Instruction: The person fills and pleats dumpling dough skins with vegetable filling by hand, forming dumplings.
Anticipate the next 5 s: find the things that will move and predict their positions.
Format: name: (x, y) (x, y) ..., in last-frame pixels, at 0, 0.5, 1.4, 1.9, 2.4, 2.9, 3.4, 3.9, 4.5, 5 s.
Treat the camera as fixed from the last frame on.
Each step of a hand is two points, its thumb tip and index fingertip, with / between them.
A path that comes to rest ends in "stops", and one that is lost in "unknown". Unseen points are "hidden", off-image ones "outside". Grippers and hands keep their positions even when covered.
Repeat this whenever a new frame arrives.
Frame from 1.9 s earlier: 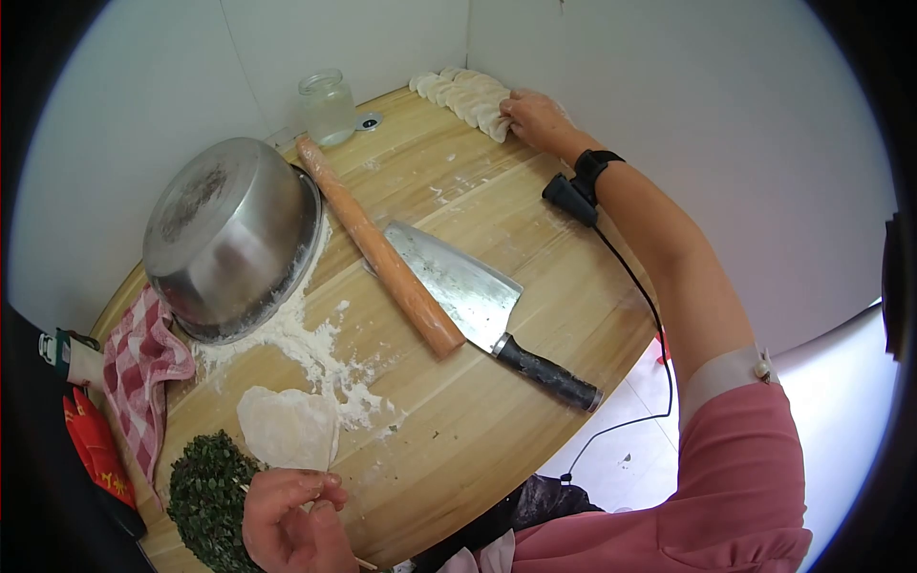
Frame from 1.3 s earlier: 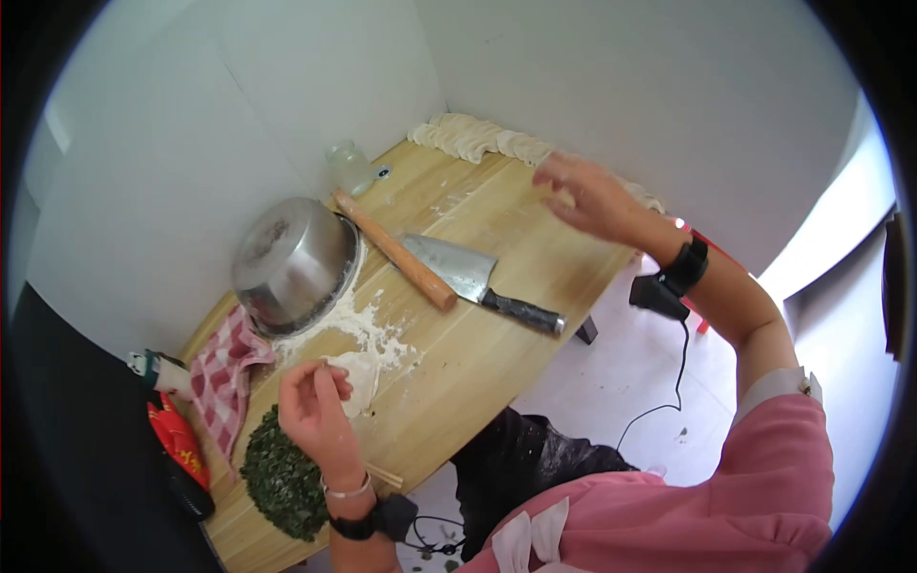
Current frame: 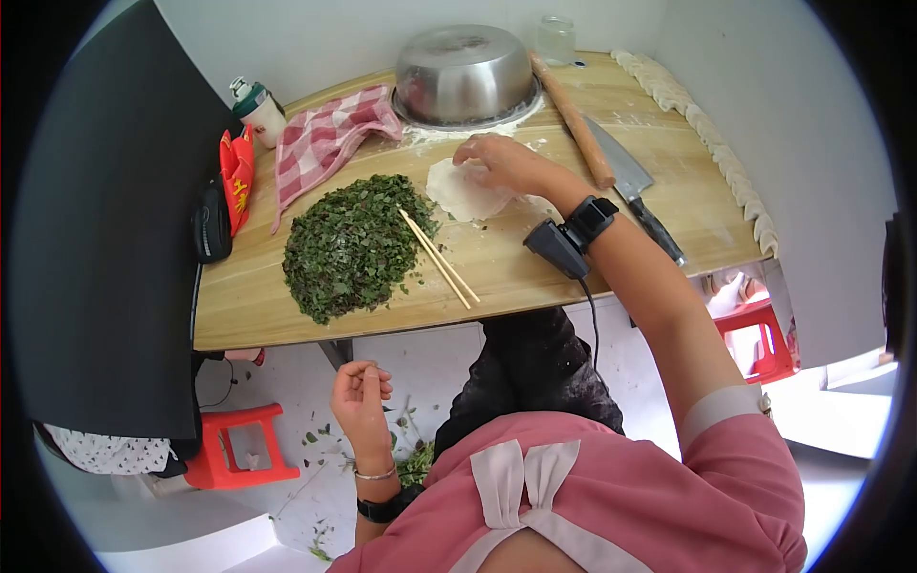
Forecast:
round white dumpling wrapper: (461, 189) (463, 192) (491, 185) (479, 191) (455, 181) (457, 179) (460, 183) (396, 176) (299, 253) (328, 262)
left hand: (371, 367)/(372, 364) (379, 352)/(381, 349) (478, 187)/(477, 174) (463, 180)/(460, 182) (437, 154)/(435, 158) (432, 158)/(436, 161) (411, 157)/(459, 158) (362, 174)/(383, 151) (263, 266)/(285, 230) (290, 268)/(312, 235)
right hand: (470, 173)/(460, 161) (453, 167)/(444, 159) (476, 156)/(482, 158) (480, 155)/(485, 159) (468, 146)/(472, 154) (466, 142)/(468, 154) (476, 108)/(472, 127) (464, 140)/(469, 139) (401, 260)/(393, 234) (378, 213)/(373, 200)

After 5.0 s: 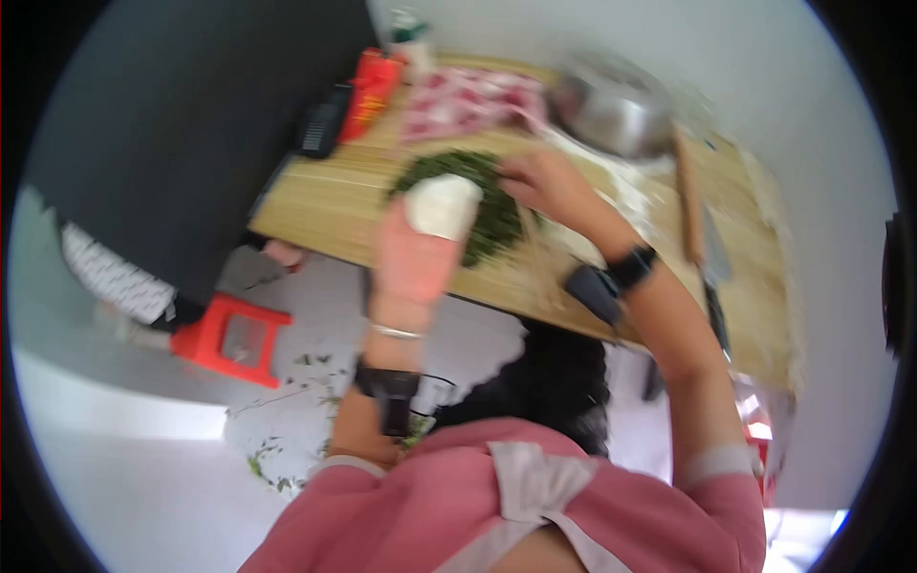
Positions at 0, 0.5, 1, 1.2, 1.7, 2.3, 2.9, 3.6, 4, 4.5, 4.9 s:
round white dumpling wrapper: (443, 206) (429, 213) (502, 201) (532, 183) (630, 179) (629, 187) (626, 168) (639, 176) (643, 182) (631, 162) (632, 163)
pinch of chopped green filling: hidden hidden (509, 190) (532, 180) (632, 181) (629, 186) (627, 169) hidden hidden hidden hidden
left hand: (406, 194)/(442, 176) (393, 200)/(419, 181) (472, 179)/(506, 169) (513, 163)/(537, 154) (619, 147)/(645, 154) (612, 151)/(638, 165) (600, 142)/(632, 145) (644, 181)/(641, 164) (651, 189)/(650, 169) (622, 160)/(629, 146) (631, 159)/(631, 148)
right hand: (508, 187)/(506, 174) (508, 170)/(514, 170) (523, 193)/(513, 179) (549, 182)/(541, 168) (657, 169)/(655, 164) (677, 184)/(673, 171) (631, 201)/(638, 197) (665, 187)/(672, 185) (664, 189)/(674, 183) (659, 200)/(670, 192) (651, 190)/(658, 191)

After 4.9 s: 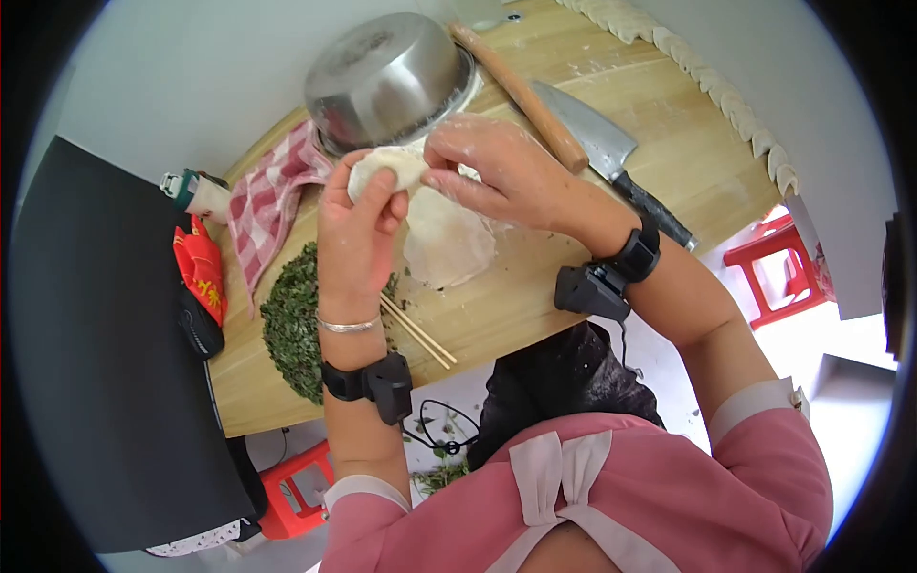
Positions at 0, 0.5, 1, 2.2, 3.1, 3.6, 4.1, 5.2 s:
round white dumpling wrapper: (388, 172) (394, 178) (394, 182) (402, 188) (413, 194) (410, 180) (411, 178) (445, 212)
left hand: (385, 168)/(380, 151) (393, 177)/(381, 156) (407, 180)/(395, 160) (411, 191)/(410, 170) (417, 198)/(413, 175) (420, 191)/(429, 162) (425, 187)/(437, 160) (441, 191)/(453, 178)
right hand: (433, 180)/(448, 167) (434, 195)/(462, 180) (430, 185)/(455, 176) (431, 202)/(419, 178) (434, 215)/(434, 185) (434, 205)/(426, 177) (428, 197)/(452, 179) (433, 190)/(464, 179)

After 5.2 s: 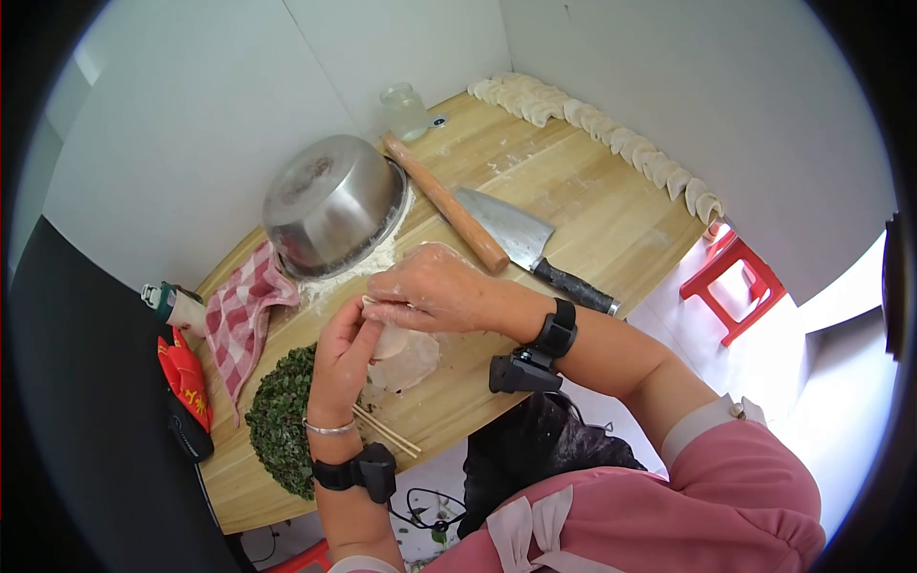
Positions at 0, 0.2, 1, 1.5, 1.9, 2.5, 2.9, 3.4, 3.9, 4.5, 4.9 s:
round white dumpling wrapper: (385, 331) (386, 332) (390, 335) (390, 331) (388, 326) (373, 317) (374, 309) (367, 303) (362, 305) (361, 305) (355, 300)
left hand: (380, 314)/(390, 301) (374, 312)/(382, 301) (384, 320)/(393, 304) (387, 316)/(391, 302) (378, 311)/(386, 302) (358, 302)/(375, 290) (365, 304)/(377, 296) (369, 308)/(372, 306) (357, 303)/(369, 293) (338, 295)/(362, 294) (342, 297)/(361, 293)
right hand: (373, 316)/(397, 302) (371, 307)/(390, 297) (377, 310)/(395, 300) (369, 293)/(394, 300) (376, 291)/(396, 295) (372, 297)/(388, 300) (378, 284)/(393, 290) stops

